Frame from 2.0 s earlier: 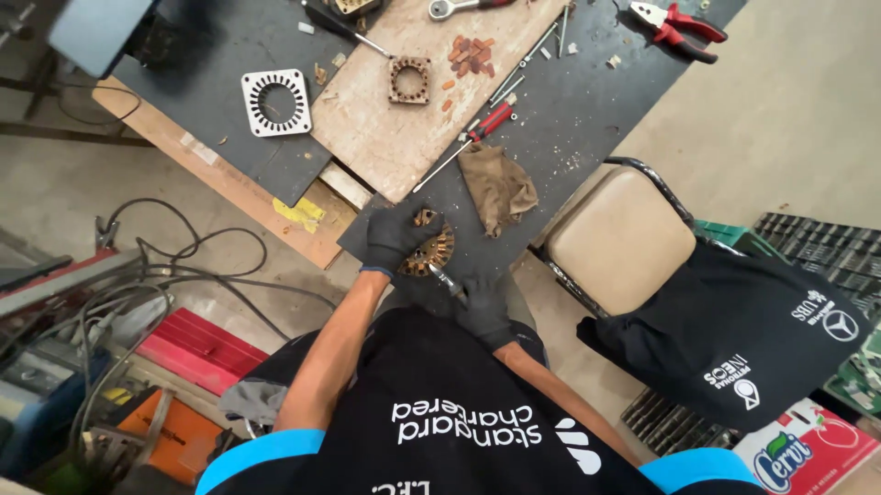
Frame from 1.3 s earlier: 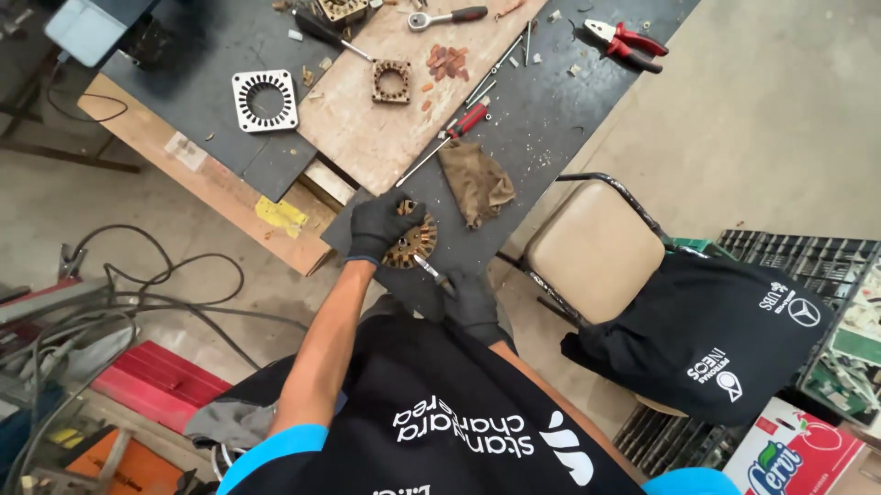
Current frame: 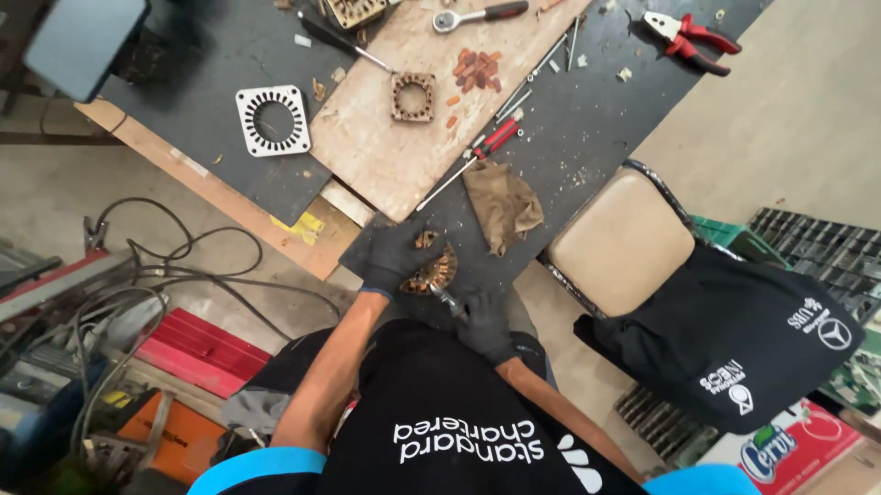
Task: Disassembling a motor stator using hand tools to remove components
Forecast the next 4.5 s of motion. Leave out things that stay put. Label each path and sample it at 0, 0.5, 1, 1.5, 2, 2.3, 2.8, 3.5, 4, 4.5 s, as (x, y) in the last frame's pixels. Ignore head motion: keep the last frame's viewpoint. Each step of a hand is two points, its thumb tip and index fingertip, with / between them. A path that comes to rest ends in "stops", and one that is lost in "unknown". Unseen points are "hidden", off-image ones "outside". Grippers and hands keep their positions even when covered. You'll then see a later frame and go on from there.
knife with wooden handle: (454, 305) (461, 300) (461, 301) (467, 287) (500, 300) (499, 309) (482, 291) (465, 301) stops
left hand: (448, 242)/(432, 235) (444, 232)/(427, 223) (447, 235)/(431, 225) (444, 228)/(423, 220) (436, 242)/(419, 238) (416, 239)/(408, 238) (420, 237)/(411, 226) (442, 239)/(433, 226) (444, 232)/(434, 224) (447, 233)/(437, 226)
right hand: (453, 314)/(462, 297) (455, 309)/(467, 300) (453, 318)/(459, 322) (456, 299)/(477, 297) (501, 320)/(499, 303) (473, 331)/(493, 303) (469, 298)/(485, 280) (462, 308)/(478, 305) (465, 309)/(476, 301) (456, 313)/(467, 300)

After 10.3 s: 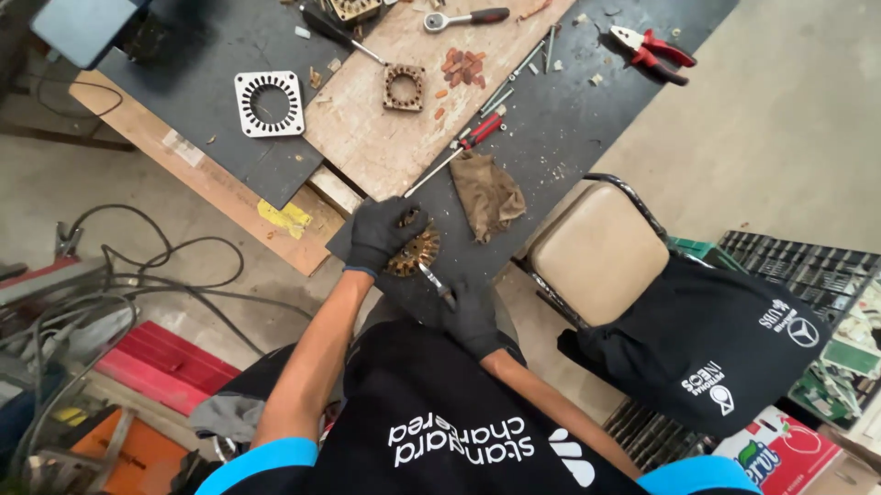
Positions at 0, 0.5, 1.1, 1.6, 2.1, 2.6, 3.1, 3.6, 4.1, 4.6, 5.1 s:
right hand: (440, 296)/(451, 282) (435, 303)/(447, 280) (440, 290)/(450, 284) (436, 298)/(449, 277) (430, 307)/(443, 285) (436, 296)/(443, 282) (434, 302)/(448, 283) (433, 296)/(447, 277) (432, 291)/(446, 286) (443, 300)/(449, 285) (435, 296)/(453, 262)

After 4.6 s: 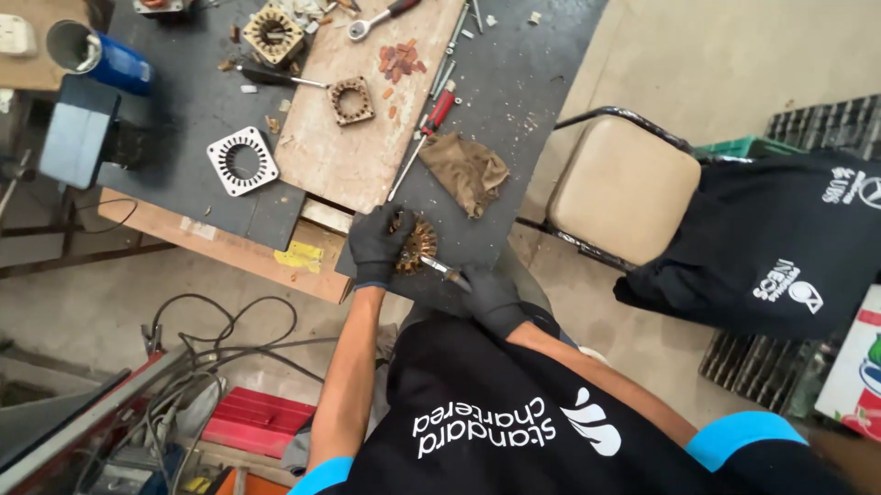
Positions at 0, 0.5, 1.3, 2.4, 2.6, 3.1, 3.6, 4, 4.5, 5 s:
left hand: (410, 211)/(401, 212) (405, 215)/(398, 215) (401, 209)/(392, 212) (405, 205)/(395, 206) (403, 201)/(393, 203) (392, 206)/(385, 213) stops
right hand: (460, 289)/(461, 273) (454, 288)/(462, 251) (457, 275)/(464, 262) (447, 269)/(469, 263) (459, 300)/(477, 312) (474, 308)/(464, 277) (458, 309)/(454, 277) (442, 295)/(455, 272) (448, 285)/(456, 268) (452, 286)/(463, 267)

